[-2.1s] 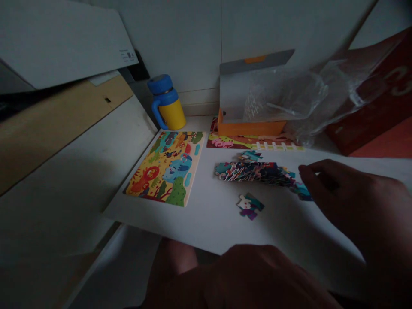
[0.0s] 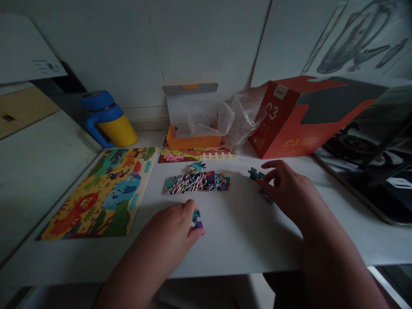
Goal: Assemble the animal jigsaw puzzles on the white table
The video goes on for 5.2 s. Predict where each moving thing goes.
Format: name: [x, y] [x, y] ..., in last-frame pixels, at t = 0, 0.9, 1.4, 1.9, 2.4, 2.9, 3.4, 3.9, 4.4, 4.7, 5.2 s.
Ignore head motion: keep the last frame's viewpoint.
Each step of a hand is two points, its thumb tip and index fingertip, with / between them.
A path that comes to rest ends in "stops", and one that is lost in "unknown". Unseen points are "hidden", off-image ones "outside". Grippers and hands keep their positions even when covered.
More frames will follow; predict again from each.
purple and teal puzzle piece with white animal: [196, 220] [207, 236] [207, 237] [209, 230] [214, 232] stops
teal and dark purple puzzle piece: [267, 197] [267, 197] [267, 197] [267, 191] [273, 192] [275, 192] stops
white and turquoise puzzle piece: [194, 168] [194, 168] [194, 168] [194, 168] [194, 168] [194, 168] [196, 166] [196, 157] [187, 160] [188, 160] [185, 162]
teal patterned puzzle piece: [200, 166] [200, 166] [200, 166] [200, 166] [200, 166] [200, 166] [200, 164] [200, 154] [208, 158] [211, 157] [216, 157]
left hand: [197, 230]/[196, 215] [198, 248]/[200, 236] [192, 246]/[196, 220] [200, 241]/[204, 228] [197, 225]/[196, 215] [182, 170]/[180, 174] [192, 168]/[196, 167] [192, 163]/[191, 155] [184, 162]/[180, 155] [182, 163]/[180, 157] [184, 170]/[181, 164]
right hand: [258, 179]/[262, 170] [259, 177]/[259, 169] [270, 176]/[263, 170] [267, 198]/[274, 196] [272, 196]/[277, 192] [209, 161]/[208, 156] [203, 166]/[200, 167] [202, 161]/[199, 157] [216, 159]/[213, 158] [221, 159]/[216, 159] [213, 161]/[212, 159]

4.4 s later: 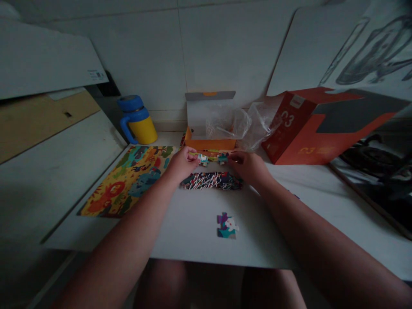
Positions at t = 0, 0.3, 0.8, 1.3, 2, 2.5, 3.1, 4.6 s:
teal patterned puzzle piece: [223, 159] [225, 159] [231, 158] stops
left hand: [200, 161]/[197, 154] [198, 162]/[196, 156] [201, 168]/[197, 162] [198, 194]/[202, 174] [188, 192]/[193, 170] [198, 193]/[201, 172] [198, 189]/[202, 172] [196, 182]/[197, 165]
right hand: [231, 161]/[227, 159] [234, 161]/[230, 160] [228, 162]/[227, 160] [216, 190]/[214, 174] [237, 194]/[232, 171] [235, 191]/[232, 178] [227, 193]/[226, 168] [217, 192]/[210, 174]

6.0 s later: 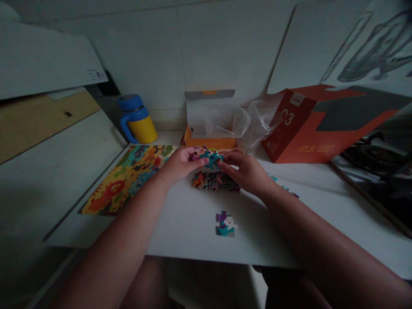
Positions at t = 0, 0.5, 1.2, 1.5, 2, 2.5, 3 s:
bright teal puzzle piece: [208, 159] [199, 150] [183, 146] [172, 150] [172, 158] [169, 159] hidden
dark teal puzzle piece: [218, 160] [244, 147] [251, 157] [251, 157] [246, 158] [244, 159] hidden
left hand: [210, 161]/[205, 158] [200, 151]/[198, 147] [188, 146]/[183, 145] [178, 150]/[171, 149] [175, 154]/[170, 156] [163, 155]/[160, 156] [180, 161]/[175, 154]
right hand: [217, 164]/[218, 168] [241, 151]/[241, 145] [249, 160]/[253, 167] [245, 159]/[251, 166] [244, 159]/[251, 165] [243, 159]/[250, 165] [235, 157]/[238, 160]

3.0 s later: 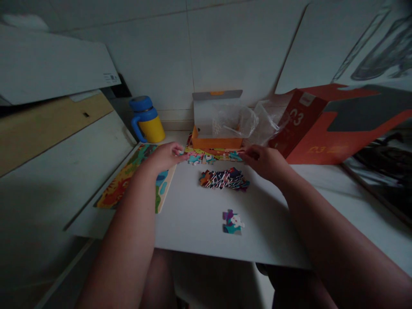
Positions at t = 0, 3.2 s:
left hand: [187, 160]/[182, 153] [166, 156]/[160, 154]
right hand: [241, 157]/[244, 159] [268, 155]/[272, 157]

